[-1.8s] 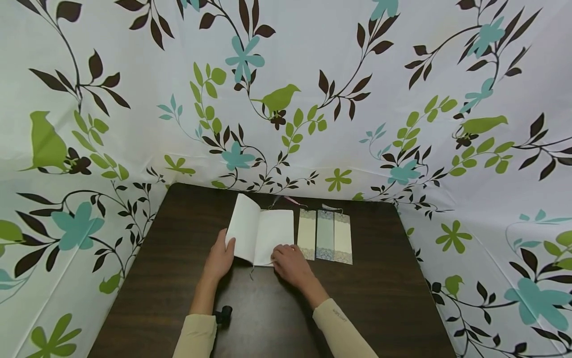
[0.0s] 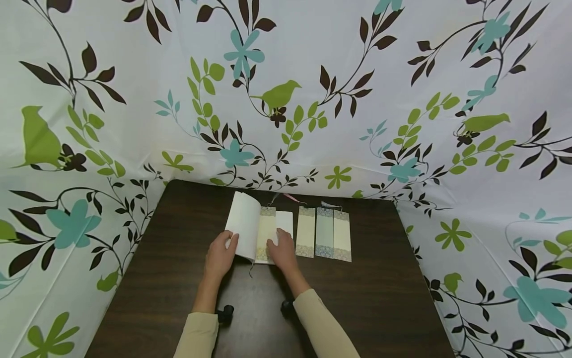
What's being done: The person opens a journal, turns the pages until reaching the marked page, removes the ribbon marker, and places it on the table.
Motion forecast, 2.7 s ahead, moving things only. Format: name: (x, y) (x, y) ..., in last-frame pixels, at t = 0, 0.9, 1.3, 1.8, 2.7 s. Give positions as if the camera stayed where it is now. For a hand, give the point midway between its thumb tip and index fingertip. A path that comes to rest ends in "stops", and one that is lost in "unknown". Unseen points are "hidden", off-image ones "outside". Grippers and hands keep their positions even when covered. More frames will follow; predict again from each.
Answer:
black journal with white pages: (257, 231) (257, 231) (260, 231) (267, 232) (276, 233)
cream patterned bookmark with ribbon: (265, 233) (264, 229) (280, 223) (339, 225) (367, 238)
left hand: (232, 241) (224, 229) (224, 229) (242, 229) (268, 245)
right hand: (270, 237) (270, 233) (288, 228) (346, 230) (378, 243)

